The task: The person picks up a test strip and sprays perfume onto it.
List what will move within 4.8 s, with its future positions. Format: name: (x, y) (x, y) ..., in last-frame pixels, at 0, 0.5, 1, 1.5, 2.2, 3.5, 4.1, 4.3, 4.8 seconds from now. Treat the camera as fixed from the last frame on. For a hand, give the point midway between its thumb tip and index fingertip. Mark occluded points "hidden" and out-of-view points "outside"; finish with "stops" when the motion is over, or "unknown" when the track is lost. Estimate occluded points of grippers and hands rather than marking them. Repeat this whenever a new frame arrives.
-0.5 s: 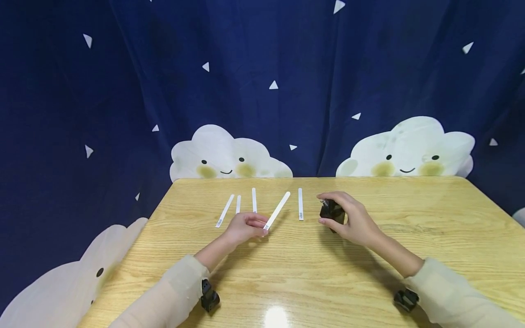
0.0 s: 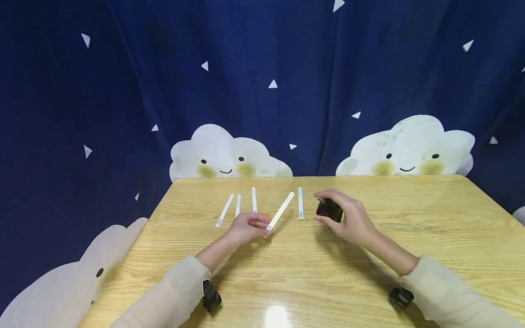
white paper test strip: (281, 211) (281, 213) (281, 213) (277, 211) (269, 210) stops
dark perfume bottle: (329, 210) (331, 209) (333, 208) (334, 209) (336, 209) (345, 211) (358, 213) (360, 212) (363, 212)
left hand: (273, 228) (274, 229) (275, 228) (275, 225) (270, 222) (287, 218) (300, 213) (304, 213) (300, 215)
right hand: (317, 207) (320, 203) (322, 202) (324, 203) (326, 204) (335, 206) (348, 206) (350, 206) (353, 205)

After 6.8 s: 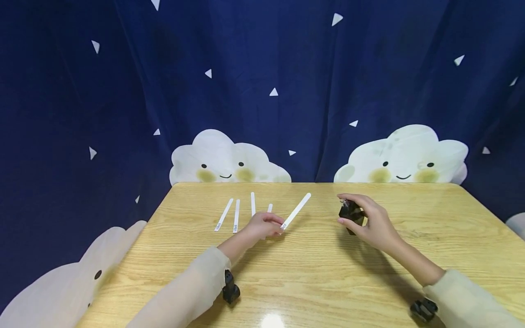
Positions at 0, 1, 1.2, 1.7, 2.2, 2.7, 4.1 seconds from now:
white paper test strip: (296, 210) (281, 206) (281, 206) (285, 210) (286, 210) (286, 211) (284, 218)
dark perfume bottle: (351, 214) (333, 211) (330, 210) (326, 209) (328, 208) (331, 209) (337, 210)
right hand: (341, 209) (323, 206) (320, 205) (315, 204) (316, 203) (319, 203) (331, 202)

